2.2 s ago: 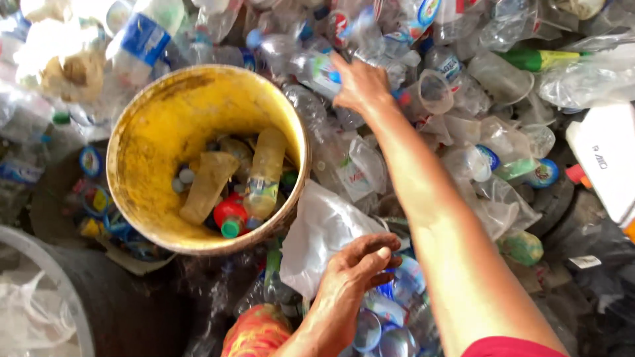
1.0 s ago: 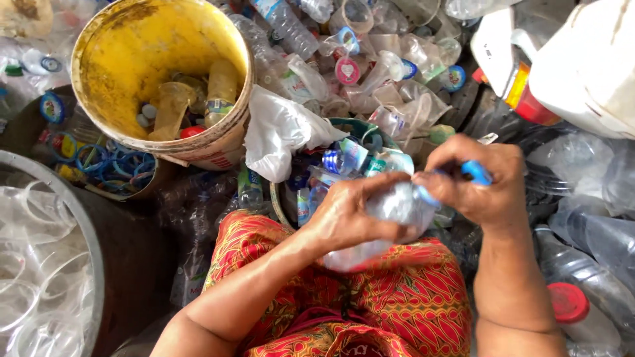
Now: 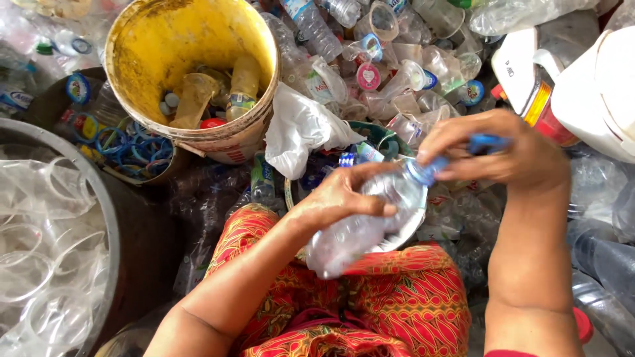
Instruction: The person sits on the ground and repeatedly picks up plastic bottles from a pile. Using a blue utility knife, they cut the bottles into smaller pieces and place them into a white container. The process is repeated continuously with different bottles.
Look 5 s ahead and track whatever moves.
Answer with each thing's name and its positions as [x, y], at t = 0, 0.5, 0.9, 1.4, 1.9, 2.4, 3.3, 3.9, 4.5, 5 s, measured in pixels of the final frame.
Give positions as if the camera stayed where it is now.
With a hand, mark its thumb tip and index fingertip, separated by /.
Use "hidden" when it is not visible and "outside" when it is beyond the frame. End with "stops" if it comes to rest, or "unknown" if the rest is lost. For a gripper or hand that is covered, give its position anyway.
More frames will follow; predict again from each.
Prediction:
blue utility knife: [484, 144] [372, 102] [371, 149] [391, 160] [385, 160] [448, 207] outside [431, 43] [386, 42] [497, 144]
clear bottle with light blue neck and pale label: [365, 218] [331, 145] [342, 113] [354, 124] [362, 123] [395, 130] hidden hidden hidden hidden
left hand: [386, 212]/[398, 175] [319, 115]/[318, 101] [347, 105]/[326, 77] [347, 99]/[344, 81] [335, 89]/[343, 71] [378, 108]/[375, 86] [484, 339]/[488, 324] [384, 183]/[389, 184] [355, 158]/[365, 161] [439, 166]/[420, 94]
right hand: [444, 182]/[429, 162] [349, 30]/[343, 25] [363, 156]/[375, 154] [365, 163]/[380, 143] [376, 169]/[377, 163] [459, 195]/[413, 165] outside [430, 48]/[432, 45] [387, 55]/[389, 53] [470, 136]/[470, 140]

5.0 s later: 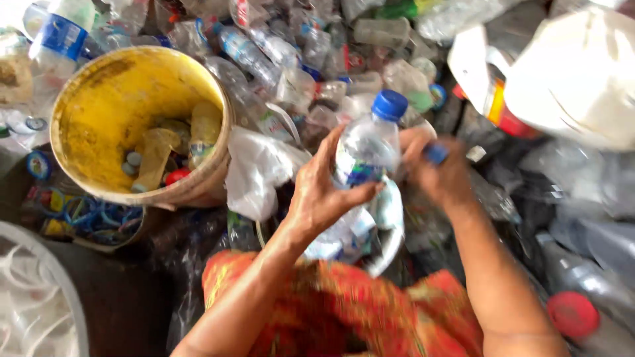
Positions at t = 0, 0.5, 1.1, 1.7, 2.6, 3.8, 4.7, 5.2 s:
blue utility knife: [436, 154] outside [301, 166] [348, 222] [367, 296] outside [417, 192] [314, 89]
clear bottle with blue-green label: [365, 154] outside [288, 227] [319, 222] [350, 244] outside hidden hidden
left hand: [380, 192]/[345, 126] outside [293, 215]/[260, 174] [325, 183]/[313, 179] [316, 178]/[324, 171] outside/[515, 351] [401, 280]/[406, 274] [327, 219]/[339, 218]
right hand: [408, 152]/[410, 155] outside [289, 169]/[301, 192] [345, 224]/[349, 222] [361, 243]/[359, 231] outside [411, 197]/[418, 194] [251, 80]/[274, 58]

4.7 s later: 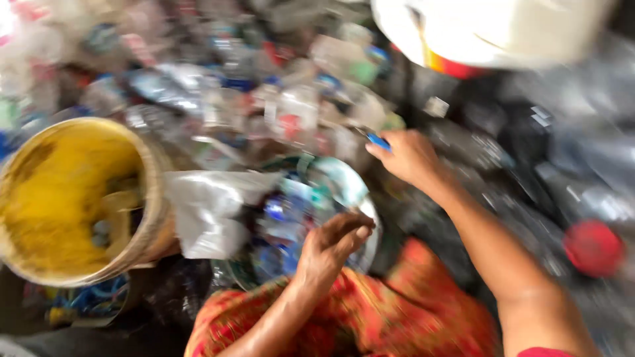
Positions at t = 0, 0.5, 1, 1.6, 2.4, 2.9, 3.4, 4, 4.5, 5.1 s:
blue utility knife: [378, 142] [259, 71] [324, 109] [319, 125] [183, 197] [256, 187] [331, 195] [328, 190] [365, 171] [327, 183]
clear bottle with blue neck and dark-edged label: hidden [198, 61] [280, 117] [300, 178] [239, 296] [227, 215] [293, 176] [281, 180] [266, 179] [280, 185]
left hand: [362, 232]/[370, 226] [284, 194]/[298, 190] [250, 150]/[257, 146] [322, 195]/[281, 164] [242, 317]/[248, 246] [181, 193]/[181, 160] [291, 146]/[279, 150] [273, 149]/[266, 153] [248, 149]/[247, 152] [274, 153]/[265, 156]
right hand: [372, 149]/[381, 144] [194, 82]/[211, 53] [310, 146]/[311, 117] [286, 139]/[329, 145] [181, 171]/[184, 189] [245, 237]/[217, 175] [322, 197]/[331, 196] [303, 198]/[312, 184] [334, 175]/[340, 172] [314, 178]/[318, 177]

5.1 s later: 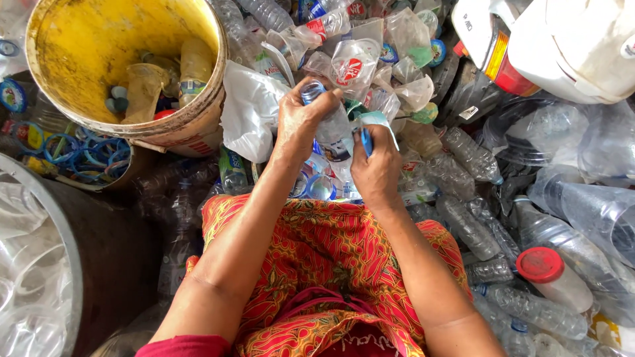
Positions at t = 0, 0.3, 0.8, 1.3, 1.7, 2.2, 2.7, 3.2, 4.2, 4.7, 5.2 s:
blue utility knife: [366, 142] [369, 137] [396, 196] outside [521, 330] [393, 66] [389, 54] [378, 13] [387, 130] [266, 108] [358, 181]
clear bottle with blue neck and dark-edged label: [330, 124] [341, 152] [360, 121] [480, 335] hidden hidden hidden hidden hidden hidden hidden
small clear bottle with dark blue label: hidden hidden hidden hidden hidden hidden hidden [362, 15] [364, 165] [316, 210] [335, 165]
left hand: [340, 93]/[328, 92] [321, 86]/[329, 90] [314, 78]/[335, 78] [467, 341]/[475, 315] [462, 305]/[473, 287] [350, 212]/[355, 203] [347, 169]/[354, 166] [348, 165]/[358, 162] [381, 179]/[358, 152] [320, 190]/[325, 159] [347, 120]/[338, 125]
right hand: [357, 133]/[360, 134] [357, 140]/[366, 160] [411, 147]/[395, 165] [526, 352]/[522, 353] [514, 342]/[527, 340] [393, 69]/[396, 60] [401, 69]/[399, 72] [370, 42]/[382, 23] [351, 138]/[378, 141] [246, 62]/[250, 84] [358, 185]/[354, 172]

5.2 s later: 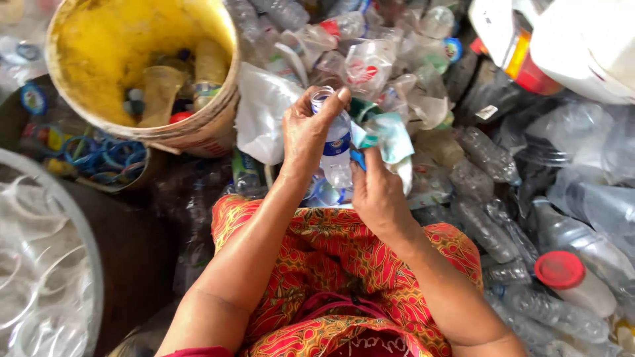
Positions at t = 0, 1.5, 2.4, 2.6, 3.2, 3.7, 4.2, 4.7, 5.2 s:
blue utility knife: [358, 158] [380, 221] outside [566, 338] [333, 43] [439, 29] [377, 17] [397, 54] [436, 106]
small clear bottle with dark blue label: [334, 141] [373, 168] hidden hidden hidden hidden hidden hidden hidden
clear bottle with red label: [338, 27] [338, 27] [338, 27] [338, 27] [338, 27] [338, 27] [338, 27] [356, 18] [418, 142]
slim clear bottle with blue and white label: hidden hidden hidden hidden hidden [423, 45] [434, 37] stops
left hand: [345, 95]/[338, 101] [362, 101]/[365, 108] [503, 350]/[510, 332] [478, 278]/[491, 258] [382, 169]/[384, 154] [363, 124]/[359, 110] [367, 141]/[369, 135] [324, 101]/[355, 113] [400, 154]/[383, 121]
right hand: [357, 161]/[354, 149] [381, 163]/[368, 173] outside [564, 337]/[566, 348] [341, 48]/[331, 36] [423, 37]/[428, 36] [367, 25]/[372, 26] [371, 33]/[371, 33] [401, 107]/[415, 103]

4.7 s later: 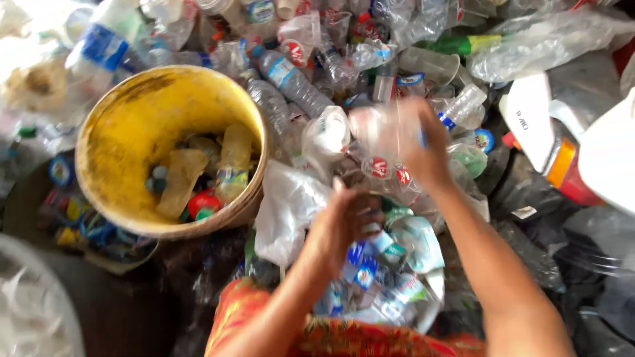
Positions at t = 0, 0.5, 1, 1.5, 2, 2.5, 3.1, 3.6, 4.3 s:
blue utility knife: [422, 136] [463, 209] [442, 274] [408, 229] [402, 239] [422, 255] outside outside outside
clear bottle with red label: [382, 127] [438, 276] outside [355, 294] [397, 278] [391, 300] outside outside hidden
left hand: [342, 182]/[373, 193] [419, 244]/[403, 205] outside [372, 205]/[357, 171] [405, 194]/[391, 188] [401, 201]/[389, 197] [379, 215]/[383, 204] outside [424, 277]/[427, 271]
right hand: [395, 114]/[395, 112] [424, 205]/[440, 200] [530, 234]/[528, 237] [364, 254]/[377, 221] [392, 241]/[398, 238] [392, 248]/[409, 245] [414, 246]/[411, 254] outside outside

